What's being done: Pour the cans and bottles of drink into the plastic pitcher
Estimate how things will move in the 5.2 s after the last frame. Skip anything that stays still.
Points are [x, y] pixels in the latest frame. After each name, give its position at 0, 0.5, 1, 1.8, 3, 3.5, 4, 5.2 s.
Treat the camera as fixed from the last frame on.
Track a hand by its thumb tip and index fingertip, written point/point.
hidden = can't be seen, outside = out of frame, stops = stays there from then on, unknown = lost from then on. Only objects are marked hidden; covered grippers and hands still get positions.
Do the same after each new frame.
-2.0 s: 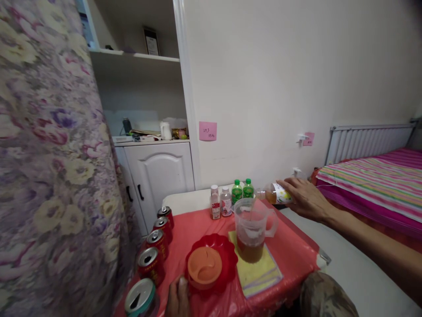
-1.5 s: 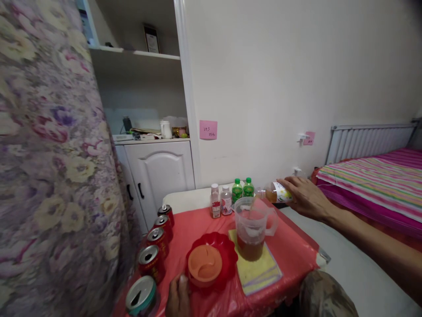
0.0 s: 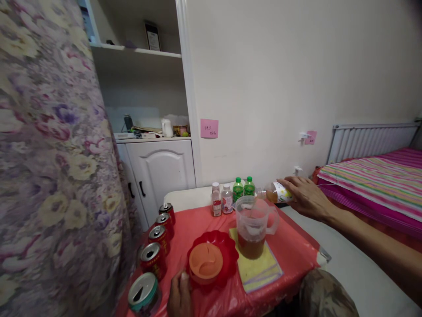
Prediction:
clear bottle with white and yellow label: [280, 192] [279, 193] [279, 193] [279, 192] [279, 192] [279, 191] [278, 190] [270, 181]
right hand: [291, 196]/[277, 182] [290, 196]/[278, 183] [290, 197]/[277, 184] [292, 196]/[278, 182] [293, 194]/[278, 182] [292, 192]/[278, 182] [293, 190]/[276, 181] [272, 185]/[258, 181]

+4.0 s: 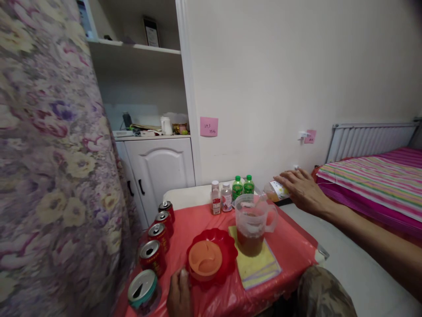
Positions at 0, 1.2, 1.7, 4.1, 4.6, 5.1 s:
clear bottle with white and yellow label: [277, 188] [269, 180] [269, 182] [266, 307] outside outside
white bottle cap: hidden [183, 272] [183, 272] [244, 287] [242, 301] [245, 300]
left hand: [184, 273]/[186, 271] [184, 272]/[184, 269] [184, 272]/[184, 269] [256, 285]/[248, 273] [259, 301]/[251, 301] outside/[251, 283]
right hand: [292, 188]/[275, 179] [272, 183]/[258, 180] [270, 187]/[258, 183] unknown

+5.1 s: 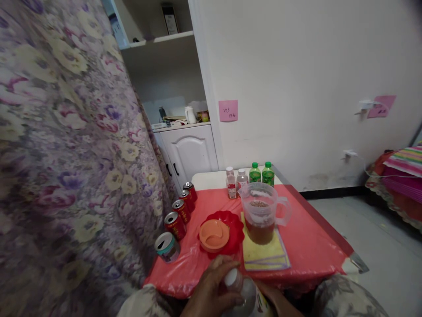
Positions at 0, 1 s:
left hand: [242, 297]/[241, 265] [236, 281]/[235, 258]

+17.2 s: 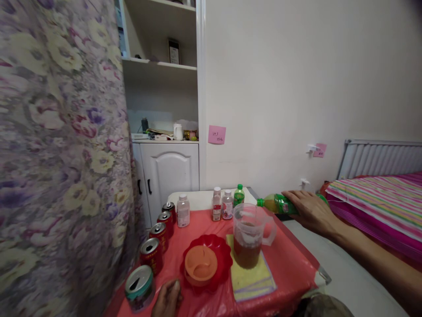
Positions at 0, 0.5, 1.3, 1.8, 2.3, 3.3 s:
green tea bottle: [288, 203] [287, 202] [287, 201] [287, 200] [287, 199] [285, 195]
right hand: [291, 208]/[282, 195] [293, 206]/[281, 194] [294, 204]/[281, 193] [292, 204]/[281, 192] [292, 204]/[280, 191] [290, 198]/[278, 188]

